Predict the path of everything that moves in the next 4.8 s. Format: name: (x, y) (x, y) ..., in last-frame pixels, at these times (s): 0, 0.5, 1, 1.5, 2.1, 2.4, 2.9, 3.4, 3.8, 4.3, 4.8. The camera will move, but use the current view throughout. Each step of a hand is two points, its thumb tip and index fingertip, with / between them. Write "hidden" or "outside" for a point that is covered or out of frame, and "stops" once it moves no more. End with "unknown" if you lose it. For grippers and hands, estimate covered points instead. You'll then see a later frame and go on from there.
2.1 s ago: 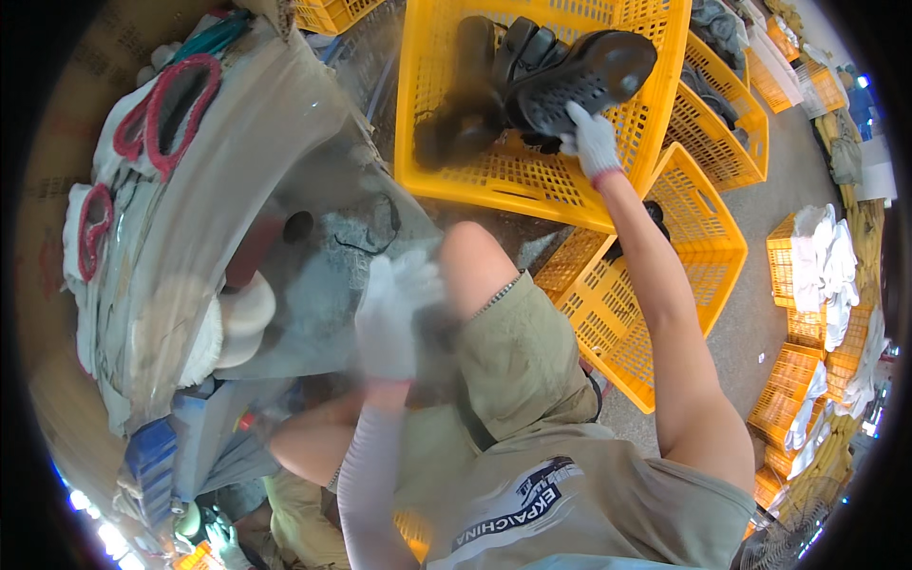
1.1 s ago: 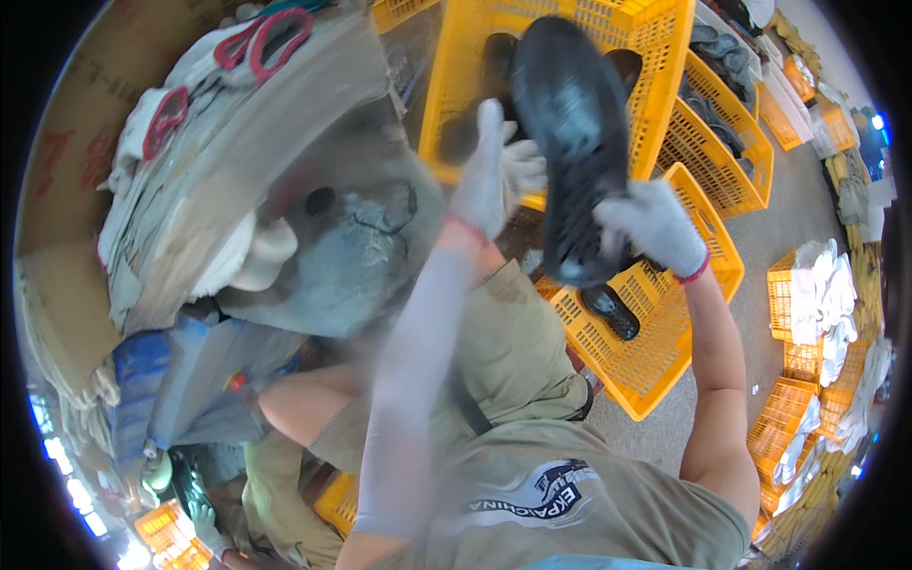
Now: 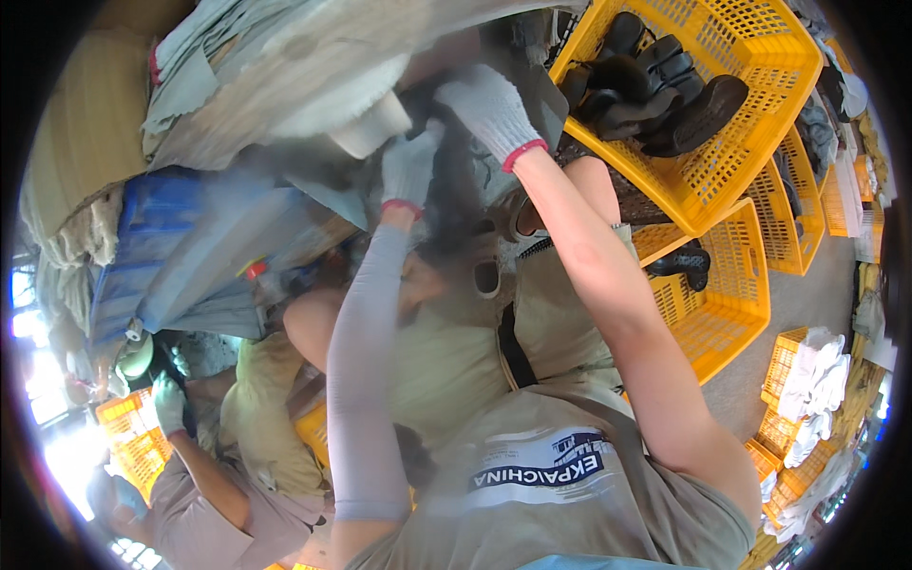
black shoe sole: (453, 157) (482, 107) (457, 106) (440, 142) (463, 171) (459, 146) (463, 192) (422, 178) (398, 169) (440, 202) (426, 197)
left hand: (427, 141)/(433, 133) (431, 81)/(450, 89) (421, 112)/(420, 114) (417, 148)/(401, 145) (439, 154)/(440, 158) (419, 134)/(433, 125) (462, 159)/(458, 172) (420, 140)/(424, 129) (373, 134)/(404, 131) (383, 128)/(408, 107) (403, 156)/(417, 142)
right hand: (439, 88)/(461, 79) (518, 146)/(547, 87) (483, 107)/(488, 66) (462, 87)/(465, 94) (440, 109)/(461, 79) (431, 152)/(469, 105) (481, 269)/(474, 220) (413, 235)/(429, 199) (410, 188)/(427, 156) (422, 221)/(415, 156) (462, 274)/(457, 224)

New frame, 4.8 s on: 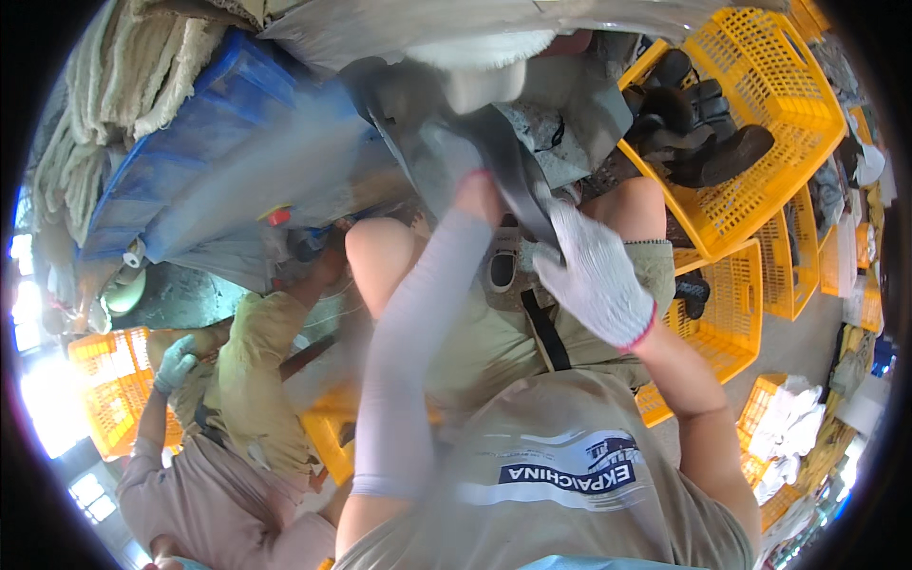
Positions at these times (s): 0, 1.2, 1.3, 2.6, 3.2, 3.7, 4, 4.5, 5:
black shoe sole: (510, 168) (549, 207) (578, 206) (516, 206) (692, 315) stops
black shoe sole: (708, 158) (708, 158) (708, 158) (708, 158) (693, 175) (578, 133) (544, 95) (540, 156) (563, 97)
left hand: (475, 129)/(485, 121) (479, 118)/(500, 109) (504, 128)/(533, 123) (442, 120)/(462, 108) (586, 154)/(601, 160) (531, 111)/(568, 114) (500, 82)/(521, 78) (522, 109)/(503, 104) (513, 62)/(525, 79)
right hand: (533, 248)/(539, 199) (575, 203)/(557, 169) (619, 191)/(596, 165) (506, 161)/(508, 128) (677, 191)/(687, 186) (613, 197)/(642, 143) (568, 114)/(605, 82) (524, 90)/(541, 69) (610, 124)/(633, 92)

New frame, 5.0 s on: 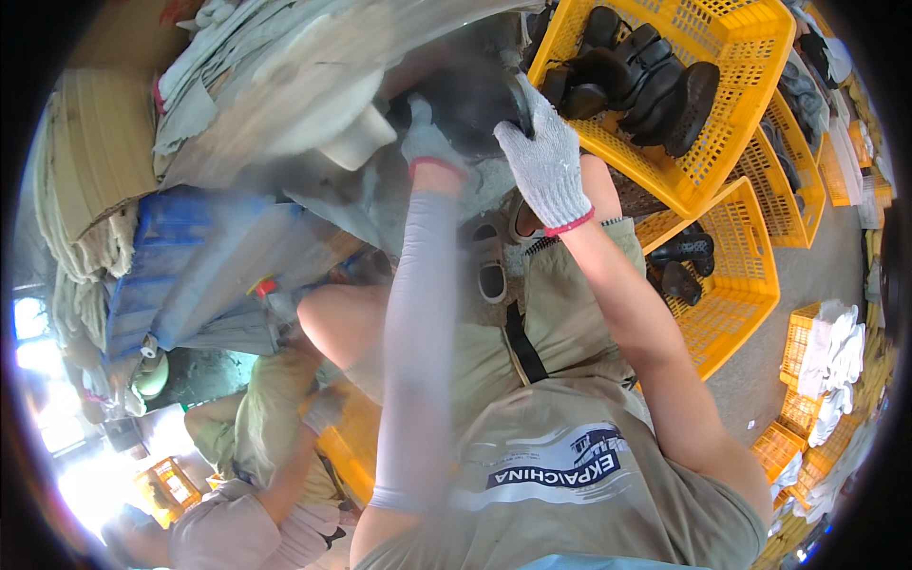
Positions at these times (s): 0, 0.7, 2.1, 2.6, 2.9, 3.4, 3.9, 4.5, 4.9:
black shoe sole: (463, 108) (424, 142) (464, 188) (426, 164) (422, 159) (467, 180) (440, 200) (475, 212) (461, 230)
left hand: (411, 91)/(436, 99) (400, 149)/(383, 155) (457, 160)/(461, 179) (410, 142)/(422, 141) (403, 137)/(427, 140) (388, 137)/(415, 123) (388, 148)/(424, 139) (370, 148)/(390, 129) (375, 159)/(400, 146)
right hand: (505, 121)/(521, 77) (442, 99)/(450, 108) (482, 264)/(473, 206) (398, 220)/(415, 190) (420, 217)/(426, 182) (410, 203)/(412, 162) (437, 258)/(425, 210) (396, 203)/(400, 157) (433, 228)/(434, 204)

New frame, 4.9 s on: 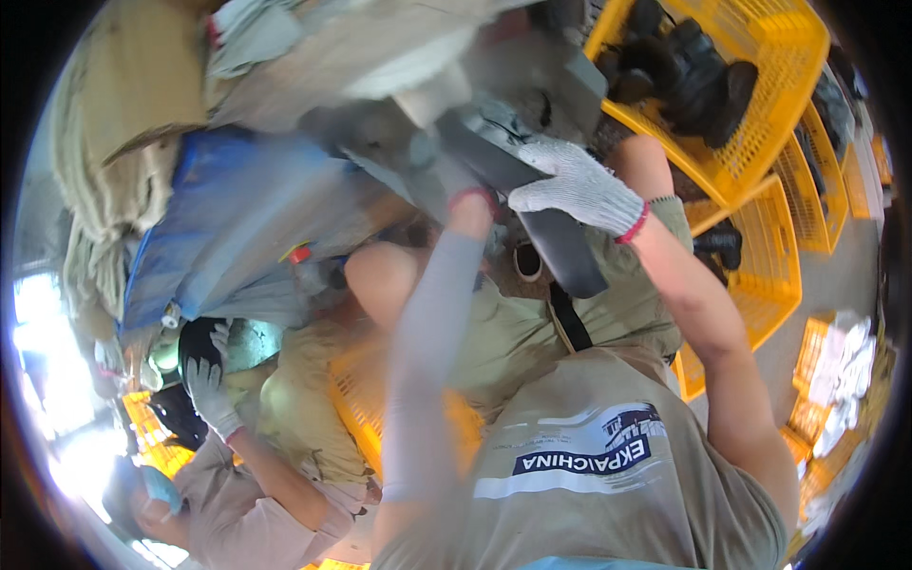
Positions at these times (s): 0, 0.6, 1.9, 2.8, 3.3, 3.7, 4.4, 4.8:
black shoe sole: (648, 60) (651, 60) (481, 106) (513, 72) (484, 103) (477, 134) (503, 135) (517, 173)
left hand: (435, 123)/(459, 112) (641, 127)/(643, 121) (464, 114)/(441, 113) (471, 73)/(493, 67) (450, 116)/(434, 120) (458, 126)/(444, 141) (476, 130)/(473, 128) (500, 136)/(501, 153)
right hand: (506, 192)/(503, 170) (648, 89)/(650, 84) (496, 66)/(506, 65) (566, 94)/(573, 52) (511, 74)/(518, 81) (496, 64)/(501, 65) (503, 158)/(545, 106) (532, 234)/(535, 184)

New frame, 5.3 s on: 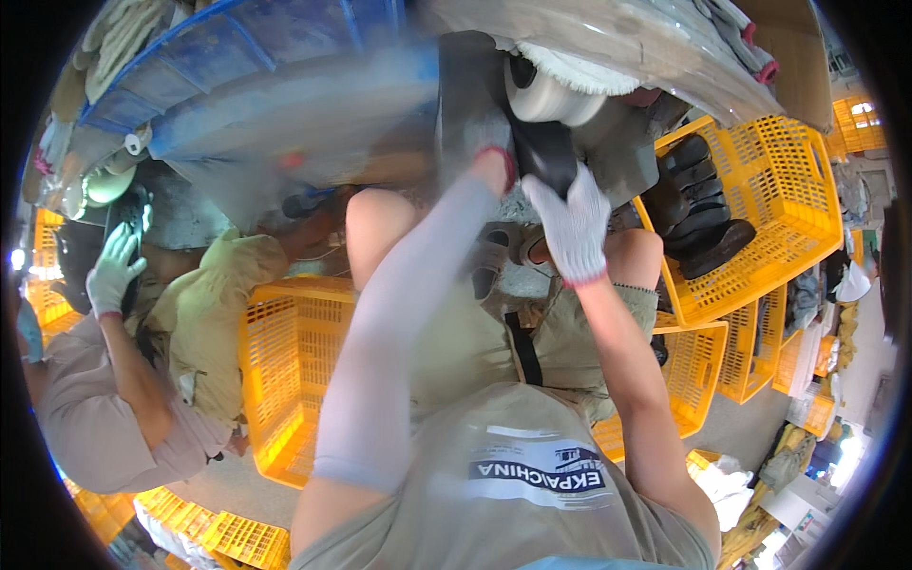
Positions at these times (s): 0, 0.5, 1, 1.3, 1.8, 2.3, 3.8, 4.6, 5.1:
black shoe sole: (543, 151) (552, 180) (558, 170) (548, 160) (527, 151) (546, 216) (668, 372) stops
black shoe sole: hidden hidden hidden hidden hidden hidden (716, 229) (619, 207) (562, 124)
left hand: (524, 125)/(526, 127) (527, 126)/(557, 131) (504, 112)/(537, 116) (520, 91)/(547, 104) (504, 108)/(528, 124) (493, 93)/(526, 107) (697, 298)/(694, 288) (602, 171)/(621, 178) (523, 121)/(523, 116)
right hand: (527, 198)/(550, 177) (535, 206)/(563, 180) (526, 169)/(544, 144) (539, 200)/(549, 150) (539, 181)/(552, 154) (524, 174)/(537, 137) (713, 205)/(718, 206) (644, 270)/(686, 233) (603, 139)/(614, 123)

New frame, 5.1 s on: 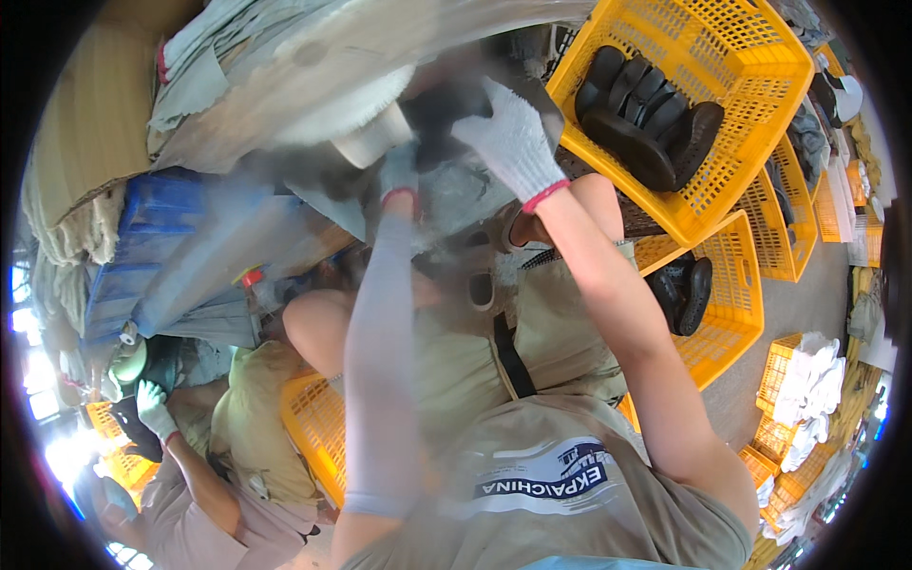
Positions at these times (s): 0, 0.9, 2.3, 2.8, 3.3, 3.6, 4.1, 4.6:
black shoe sole: (442, 121) (472, 120) (470, 206) (442, 197) (456, 185) (426, 176) (455, 230) (428, 176)
left hand: (416, 136)/(417, 128) (423, 107)/(447, 108) (440, 165)/(454, 186) (410, 159)/(435, 139) (386, 140)/(416, 124) (380, 129)/(412, 119) (406, 175)/(432, 166) (373, 147)/(392, 131)
right hand: (466, 122)/(476, 94) (510, 157)/(529, 103) (502, 261)/(500, 231) (435, 257)/(436, 211) (399, 199)/(413, 160) (413, 239)/(399, 183) (501, 320)/(490, 279) (405, 179)/(419, 163)

